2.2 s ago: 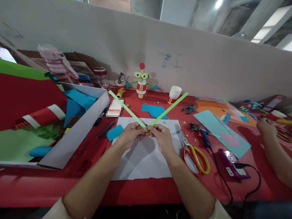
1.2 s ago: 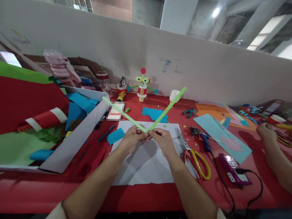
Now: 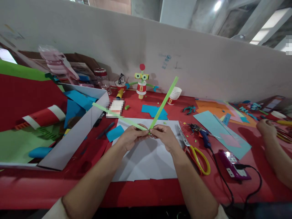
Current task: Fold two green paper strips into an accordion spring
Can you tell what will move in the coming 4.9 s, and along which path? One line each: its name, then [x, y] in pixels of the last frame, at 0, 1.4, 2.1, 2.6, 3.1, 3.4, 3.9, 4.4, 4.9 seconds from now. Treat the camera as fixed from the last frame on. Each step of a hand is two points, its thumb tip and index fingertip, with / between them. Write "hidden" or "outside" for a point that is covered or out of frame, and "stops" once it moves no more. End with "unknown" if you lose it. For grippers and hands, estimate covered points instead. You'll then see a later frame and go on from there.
joined green paper strips: [149, 130] [147, 126] [149, 128] [149, 127] [144, 126] [147, 127] stops
left hand: [150, 131]/[147, 130] [147, 128]/[145, 127] [149, 128]/[146, 127] [148, 128]/[143, 126] [144, 128]/[141, 124] [148, 128]/[144, 126] [149, 132]/[149, 130] [150, 129]/[150, 129] [148, 128]/[147, 125]
right hand: [149, 130]/[151, 132] [148, 130]/[147, 128] [149, 129]/[149, 129] [148, 128]/[148, 128] [149, 129]/[148, 126] [149, 128]/[148, 127] stops

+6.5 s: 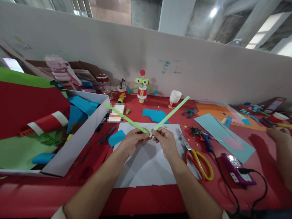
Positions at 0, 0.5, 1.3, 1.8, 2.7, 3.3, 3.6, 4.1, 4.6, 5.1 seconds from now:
right hand: [152, 130]/[152, 133] [150, 132]/[149, 132] [152, 132]/[151, 133] [148, 134]/[147, 131] [148, 134]/[147, 133] [152, 132]/[151, 132] [152, 132]/[152, 132] [149, 135]/[149, 134] [148, 134]/[147, 132] [150, 133]/[149, 133]

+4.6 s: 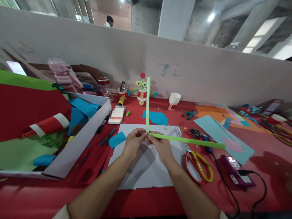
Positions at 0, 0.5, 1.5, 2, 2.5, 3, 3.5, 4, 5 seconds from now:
joined green paper strips: [148, 133] [149, 134] [148, 134] [142, 135] [147, 131] [148, 132] [149, 132] [148, 131] [149, 134]
left hand: [149, 133]/[146, 132] [151, 134]/[150, 134] [148, 132]/[145, 133] [143, 136]/[141, 135] [147, 131]/[146, 130] [146, 129]/[145, 131] [149, 132]/[146, 131] [147, 132]/[142, 130] [149, 134]/[147, 131]
right hand: [148, 136]/[147, 134] [150, 134]/[149, 135] [149, 159]/[143, 145] unknown

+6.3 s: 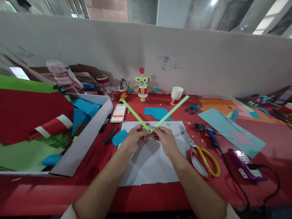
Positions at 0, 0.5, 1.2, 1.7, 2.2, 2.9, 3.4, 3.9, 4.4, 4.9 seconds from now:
left hand: [151, 131]/[149, 125] [151, 130]/[147, 125] [151, 130]/[149, 130] [151, 130]/[150, 132] [151, 130]/[150, 133] [152, 132]/[152, 128] [150, 130]/[149, 129] [149, 131]/[148, 128] [151, 130]/[150, 129] [150, 129]/[147, 130]
right hand: [152, 127]/[152, 133] [153, 126]/[151, 131] [152, 130]/[152, 130] [152, 130]/[151, 130] [152, 129]/[152, 131] [152, 129]/[152, 130] [152, 129]/[150, 129] [152, 130]/[151, 130] [150, 130]/[149, 130] [149, 133]/[146, 131]

